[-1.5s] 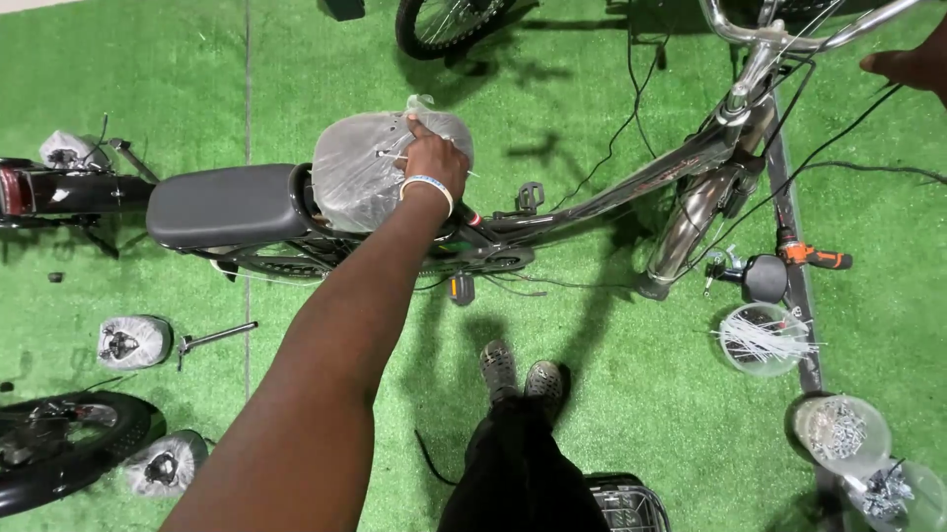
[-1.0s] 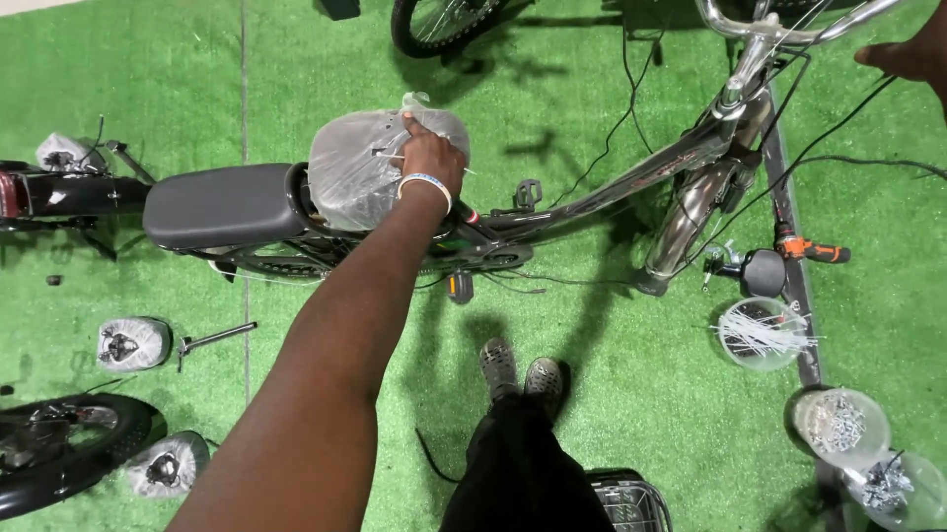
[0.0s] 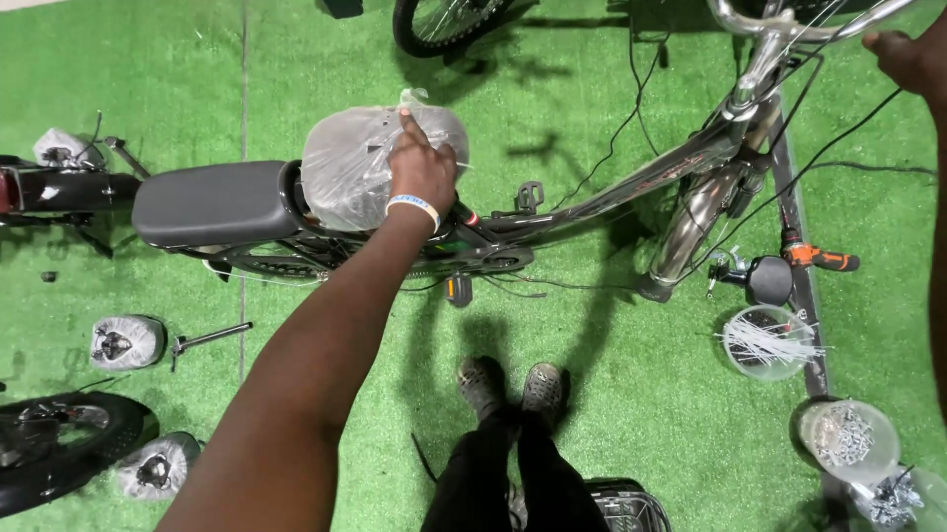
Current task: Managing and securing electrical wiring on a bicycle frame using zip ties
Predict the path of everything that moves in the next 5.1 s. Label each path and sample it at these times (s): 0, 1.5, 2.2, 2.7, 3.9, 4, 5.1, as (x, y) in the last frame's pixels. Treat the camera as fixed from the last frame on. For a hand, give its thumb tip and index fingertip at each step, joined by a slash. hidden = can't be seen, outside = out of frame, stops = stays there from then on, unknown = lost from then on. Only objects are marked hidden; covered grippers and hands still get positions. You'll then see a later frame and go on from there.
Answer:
white zip tie: hidden hidden (403, 299) (439, 266) (430, 271) (431, 280) (357, 305)
long thin black cable: (592, 287) (459, 315) (441, 297) (512, 233) (477, 247) (478, 248) (518, 284)
left hand: (440, 161)/(425, 161) (399, 303)/(400, 307) (401, 306)/(403, 316) (434, 274)/(443, 278) (431, 285)/(440, 280) (430, 292)/(439, 288) (342, 303)/(343, 301)
right hand: (877, 22)/(889, 43) (500, 305)/(500, 300) (427, 289)/(425, 292) (545, 239)/(537, 243) (438, 296)/(440, 289) (429, 302)/(428, 297) (354, 321)/(354, 318)

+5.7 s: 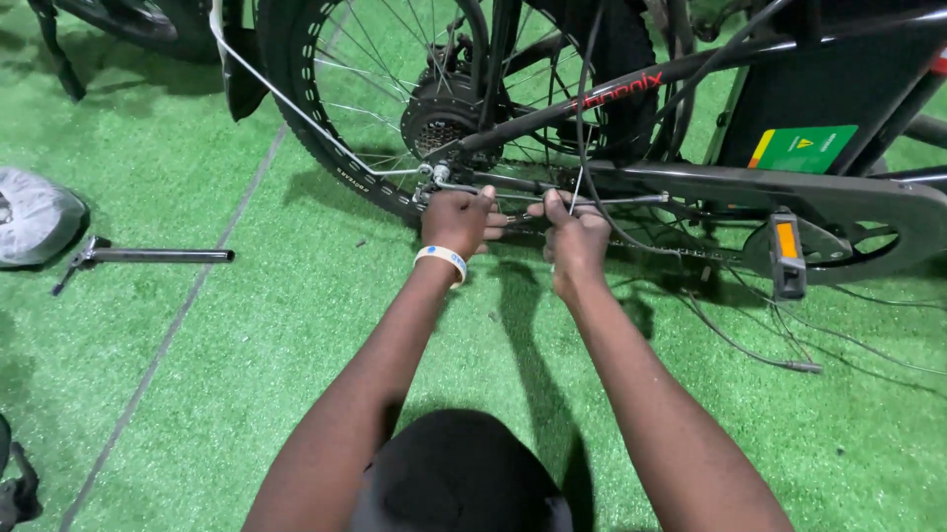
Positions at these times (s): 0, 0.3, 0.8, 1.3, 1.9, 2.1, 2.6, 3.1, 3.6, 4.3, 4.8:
white zip tie: (577, 189) (591, 176) (593, 188) (590, 194) (588, 192) (589, 191) (593, 188) (555, 233) (525, 242) hidden hidden
short black motor cable: (521, 198) (521, 183) (522, 190) (522, 195) (524, 196) (526, 196) (535, 196) (537, 200) stops
left hand: (495, 190)/(499, 207) (484, 188)/(484, 180) (479, 188)/(475, 187) (476, 205)/(477, 199) (499, 201)/(497, 190) (511, 206)/(505, 190) (500, 199)/(510, 195) (493, 211)/(506, 197) (501, 204)/(502, 195) (507, 201)/(521, 195) (511, 207)/(522, 188)
right hand: (553, 191)/(550, 195) (558, 186)/(560, 194) (550, 211)/(561, 209) (545, 205)/(565, 211) (546, 201)/(569, 210) (545, 204)/(567, 213) (545, 203)/(557, 210) (548, 258)/(533, 251) (523, 217)/(525, 201) (501, 219)/(508, 221) (504, 231)/(500, 224)

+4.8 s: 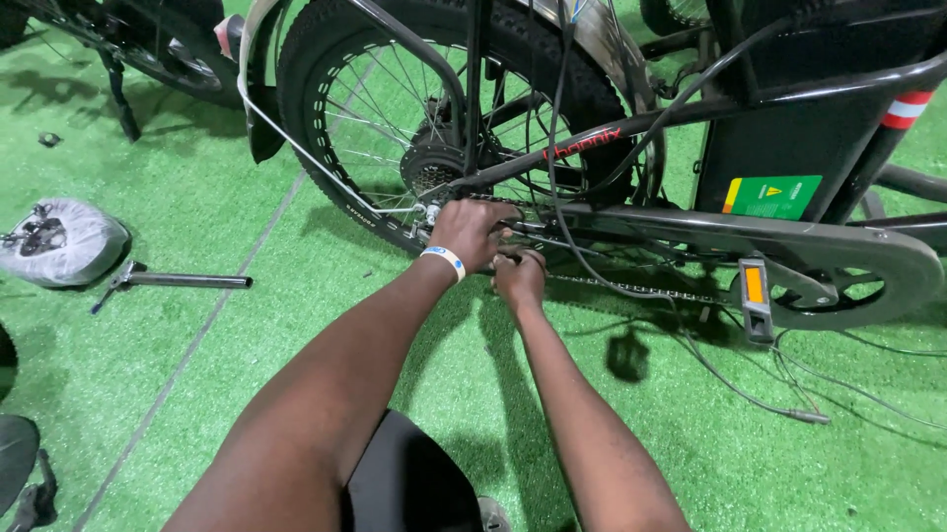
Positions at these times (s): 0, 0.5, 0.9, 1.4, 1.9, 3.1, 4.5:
white zip tie: hidden (504, 244) (523, 240) (521, 233) (521, 230) (524, 229) hidden
right hand: (497, 262)/(495, 255) (506, 250)/(510, 246) (514, 252)/(519, 247) (523, 243)/(519, 242) (523, 236)/(520, 233) (527, 236)/(523, 237) (517, 222)/(508, 233)

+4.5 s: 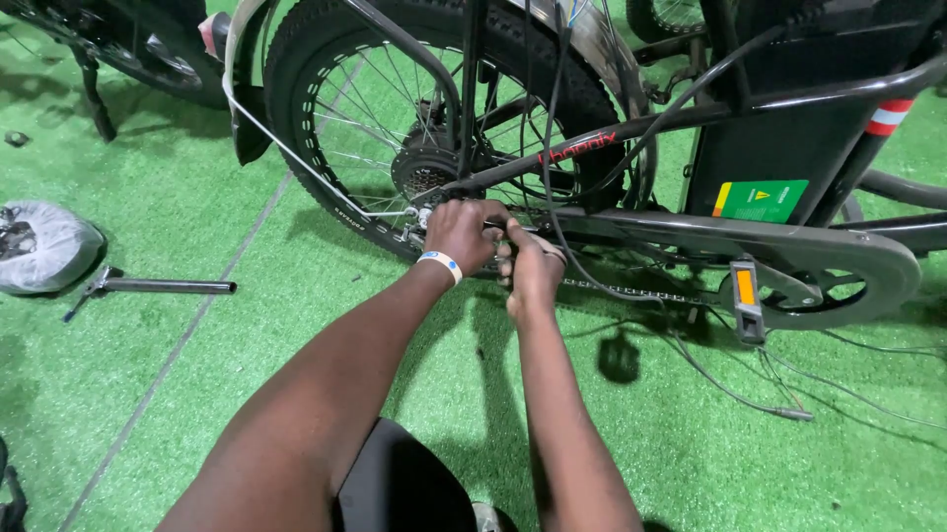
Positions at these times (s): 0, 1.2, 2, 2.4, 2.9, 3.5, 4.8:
right hand: (509, 224)/(500, 236) (493, 283)/(487, 283) (501, 305)/(496, 308) (499, 249)/(492, 258) (501, 260)/(493, 266) (504, 272)/(491, 274) (509, 252)/(491, 253)

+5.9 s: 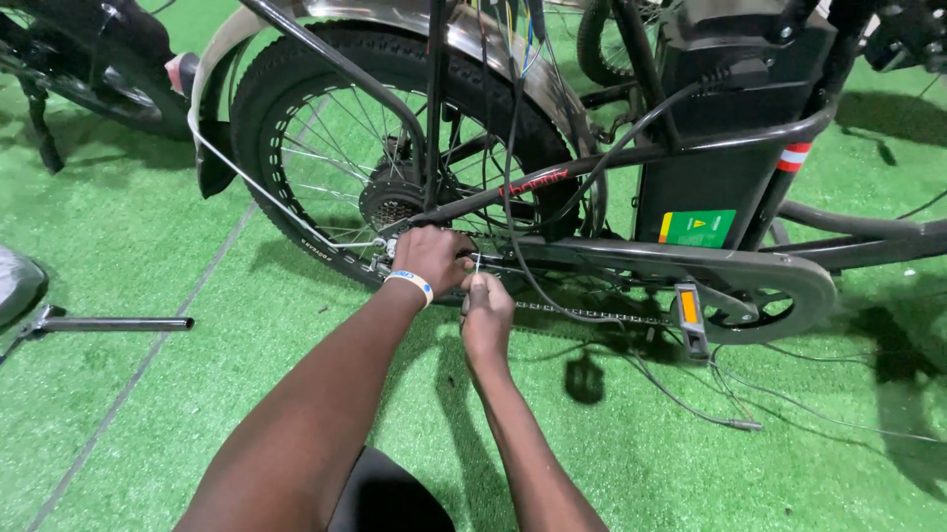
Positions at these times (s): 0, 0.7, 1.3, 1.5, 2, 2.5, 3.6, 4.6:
white zip tie: (476, 265) (463, 319) stops
long black electrical cable with connector: (539, 290) (518, 252) (562, 239) (547, 272) (545, 303) (508, 283) (583, 215) (580, 150)
short black motor cable: (500, 266) (436, 254) (436, 254) (436, 254) (436, 254) (436, 254) (436, 254) hidden
left hand: (466, 266)/(465, 260) (476, 248)/(468, 246) (568, 162)/(577, 169) (510, 117)/(522, 119) (538, 152)/(545, 165) (498, 157)/(521, 153) (561, 160)/(567, 149) (558, 177)/(580, 154)
right hand: (476, 283)/(460, 289) (520, 254)/(540, 245) (542, 266)/(538, 295) (576, 292)/(574, 314) (592, 359)/(603, 331) (539, 319)/(544, 310) (591, 245)/(592, 242) (610, 61)/(620, 52)

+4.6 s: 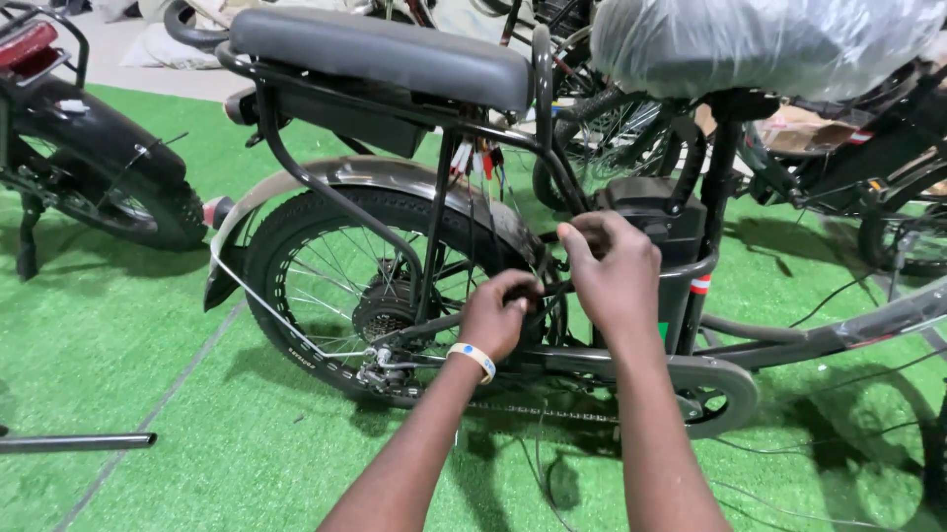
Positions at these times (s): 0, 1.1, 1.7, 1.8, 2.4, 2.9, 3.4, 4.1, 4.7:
long black electrical cable with connector: (545, 284) (567, 286) (542, 282) (539, 255) (531, 180) (516, 155) (447, 191) (441, 206) (453, 208)
left hand: (529, 303)/(545, 285) (538, 198)/(530, 168) (522, 267)/(526, 260) (540, 237)/(535, 241) (513, 189)/(520, 191) (532, 233)/(534, 242) (490, 181)/(511, 182) (530, 212)/(539, 231) (549, 238)/(562, 254)
right hand: (563, 233)/(569, 227) (541, 227)/(554, 221) (532, 150)/(571, 129) (550, 208)/(570, 223) (567, 195)/(592, 213) (552, 251)/(566, 248) (546, 236)/(537, 234) (580, 334)/(598, 321) (582, 314)/(594, 303)

